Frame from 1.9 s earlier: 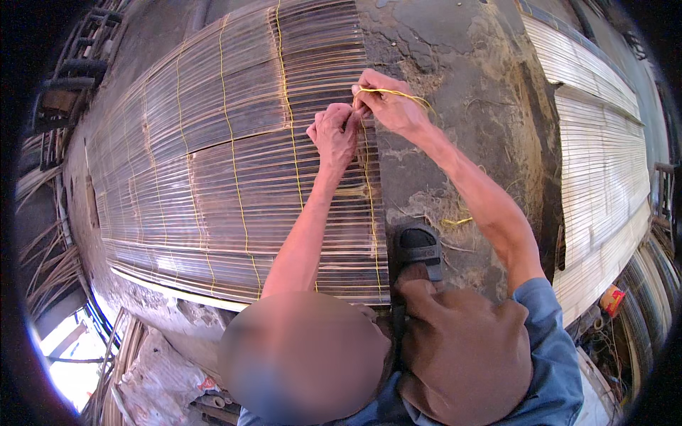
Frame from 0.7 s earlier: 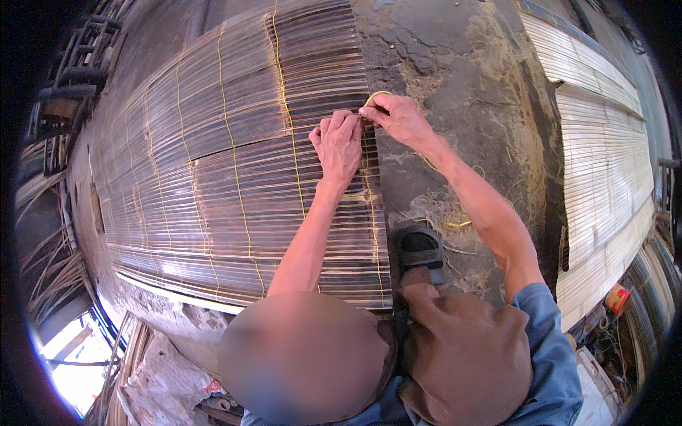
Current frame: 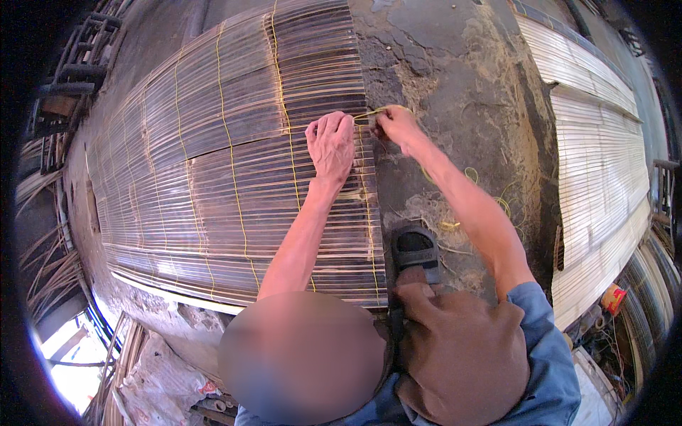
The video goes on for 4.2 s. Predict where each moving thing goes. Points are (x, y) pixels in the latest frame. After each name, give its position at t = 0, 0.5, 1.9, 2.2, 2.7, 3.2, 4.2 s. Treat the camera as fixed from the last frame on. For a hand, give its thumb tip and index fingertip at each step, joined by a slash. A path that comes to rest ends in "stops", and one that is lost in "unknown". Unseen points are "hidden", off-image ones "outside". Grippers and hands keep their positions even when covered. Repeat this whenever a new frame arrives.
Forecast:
yellow string: (388, 106) (390, 98) (394, 107) (426, 93) (416, 98) (433, 118) (421, 44)
left hand: (350, 125)/(350, 121) (347, 116)/(344, 118) (349, 121)/(347, 118) (345, 109)/(343, 108) (342, 111)/(342, 116) (347, 113)/(345, 112) (347, 104)/(348, 111)
right hand: (374, 121)/(373, 121) (370, 98)/(374, 105) (374, 118)/(379, 122) (361, 86)/(367, 91) (348, 108)/(343, 101) (371, 110)/(378, 112) outside

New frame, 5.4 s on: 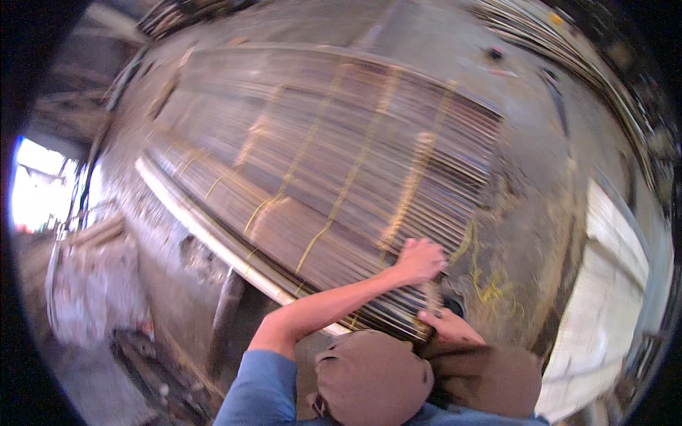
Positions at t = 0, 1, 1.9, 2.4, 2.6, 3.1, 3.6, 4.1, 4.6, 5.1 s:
yellow string: (485, 282) (485, 282) (485, 282) (537, 222) (568, 226) (593, 225) (503, 209) (493, 218) (522, 217) (497, 206)
dark bamboo slat mat: (298, 170) (358, 164) (367, 166) stops
left hand: (443, 266)/(436, 266) (424, 273)/(419, 274) (430, 265)/(427, 265) (431, 259)/(426, 258) (430, 258)/(425, 257) (426, 257)/(421, 257) (425, 256)/(420, 256) (426, 255)/(421, 255) (430, 258)/(425, 257) (425, 257)/(420, 258)
right hand: (419, 315)/(414, 314) (482, 157)/(466, 156) (465, 239)/(450, 253) (633, 161)/(631, 174) unknown

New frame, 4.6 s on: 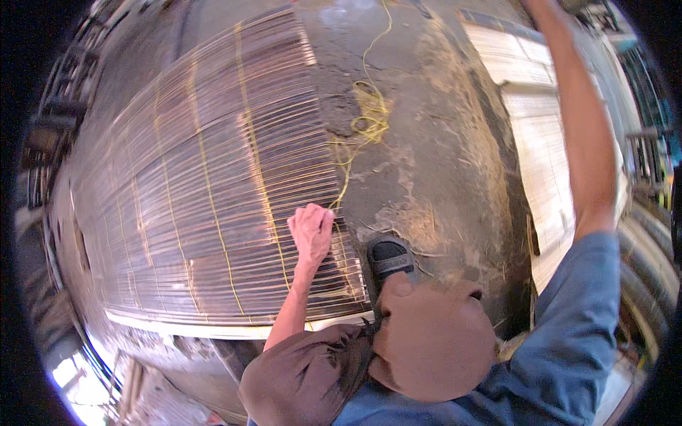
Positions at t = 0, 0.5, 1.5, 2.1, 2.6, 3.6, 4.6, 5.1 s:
yellow string: (370, 115) (355, 119) (376, 57) (379, 89) (404, 122) (406, 131) (399, 117) (404, 116)
left hand: (332, 214)/(328, 216) (326, 218)/(323, 221) (327, 216)/(325, 218) (331, 217)/(328, 219) (333, 214)/(330, 217) (322, 212)/(320, 214) (325, 206)/(322, 207) (325, 204)/(323, 203)
right hand: outside (348, 151)/(341, 162) (332, 214)/(341, 212) (433, 3)/(426, 6) (387, 181)/(385, 184) (351, 209)/(358, 211) (318, 195)/(320, 191) (349, 187)/(354, 191)

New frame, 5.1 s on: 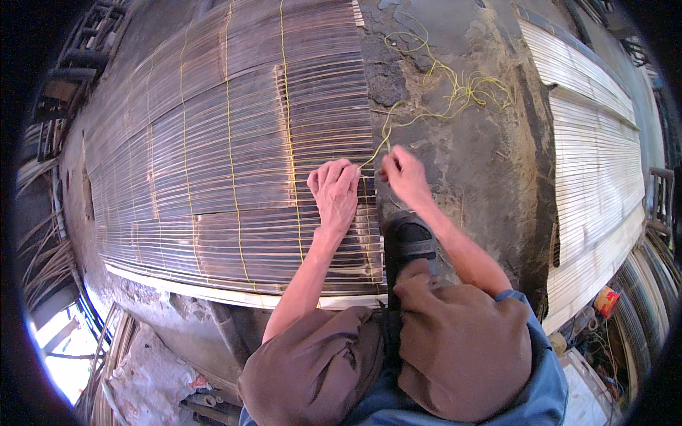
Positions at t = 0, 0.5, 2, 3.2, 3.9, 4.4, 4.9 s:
yellow string: (458, 96) (448, 90) (450, 89) (447, 92) (444, 82) stops
left hand: (359, 172)/(356, 171) (354, 167)/(354, 170) (354, 162)/(351, 165) (352, 156)/(352, 159) (352, 152)/(350, 151) stops
right hand: (385, 159)/(390, 164) (362, 136)/(357, 145) (354, 154)/(352, 149) (355, 147)/(352, 146) (382, 140)/(387, 145) (361, 127)/(352, 124) (377, 137)/(385, 137)

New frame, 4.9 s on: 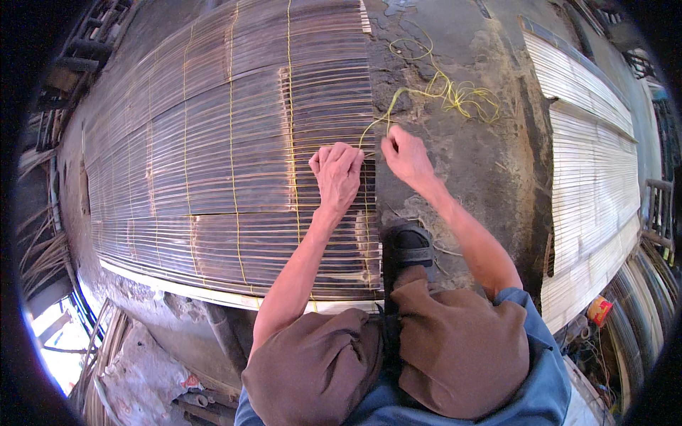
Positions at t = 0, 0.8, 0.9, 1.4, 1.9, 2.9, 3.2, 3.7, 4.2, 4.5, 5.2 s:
yellow string: (450, 94) (446, 94) (448, 94) (455, 99) (441, 94) (446, 93) (438, 89) (415, 88) (414, 89) (423, 90) (406, 83)
left hand: (362, 154)/(359, 154) (361, 145)/(357, 150) (360, 145)/(356, 149) (360, 147)/(358, 145) (361, 141)/(358, 146) (358, 140)/(357, 139) (363, 132)/(360, 137) (359, 137)/(358, 137) (360, 135)/(357, 132) (358, 132)/(357, 129) (361, 128)/(359, 132)
right hand: (383, 143)/(391, 144) (366, 130)/(358, 129) (361, 135)/(356, 133) (387, 142)/(392, 147) (359, 105)/(358, 115) (388, 118)/(390, 123) (360, 87)/(365, 94) (358, 122)/(361, 125) (388, 132)/(394, 135) (384, 94)/(385, 106) (331, 80)/(345, 90)

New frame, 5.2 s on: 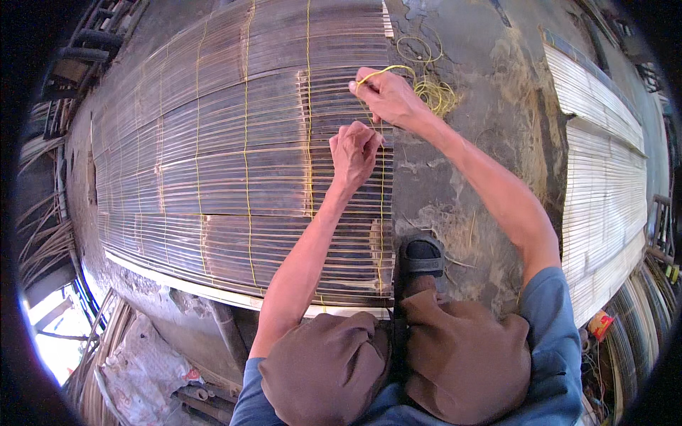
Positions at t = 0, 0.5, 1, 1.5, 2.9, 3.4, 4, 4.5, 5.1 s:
yellow string: (428, 92) (452, 43) (449, 91) (449, 90) (450, 81) (447, 89) stops
left hand: (379, 135)/(377, 139) (385, 133)/(383, 137) (383, 135)/(379, 137) (380, 137)/(378, 136) (382, 124)/(383, 131) (380, 124)/(377, 126) (384, 129)/(380, 128) (380, 123)/(377, 123) (377, 123)/(376, 124)
right hand: (352, 85)/(366, 96) outside (398, 134)/(400, 137) (380, 123)/(383, 124) (361, 55)/(374, 72) (381, 117)/(376, 116) (396, 117)/(406, 125) (384, 80)/(391, 99) (375, 112)/(377, 112)

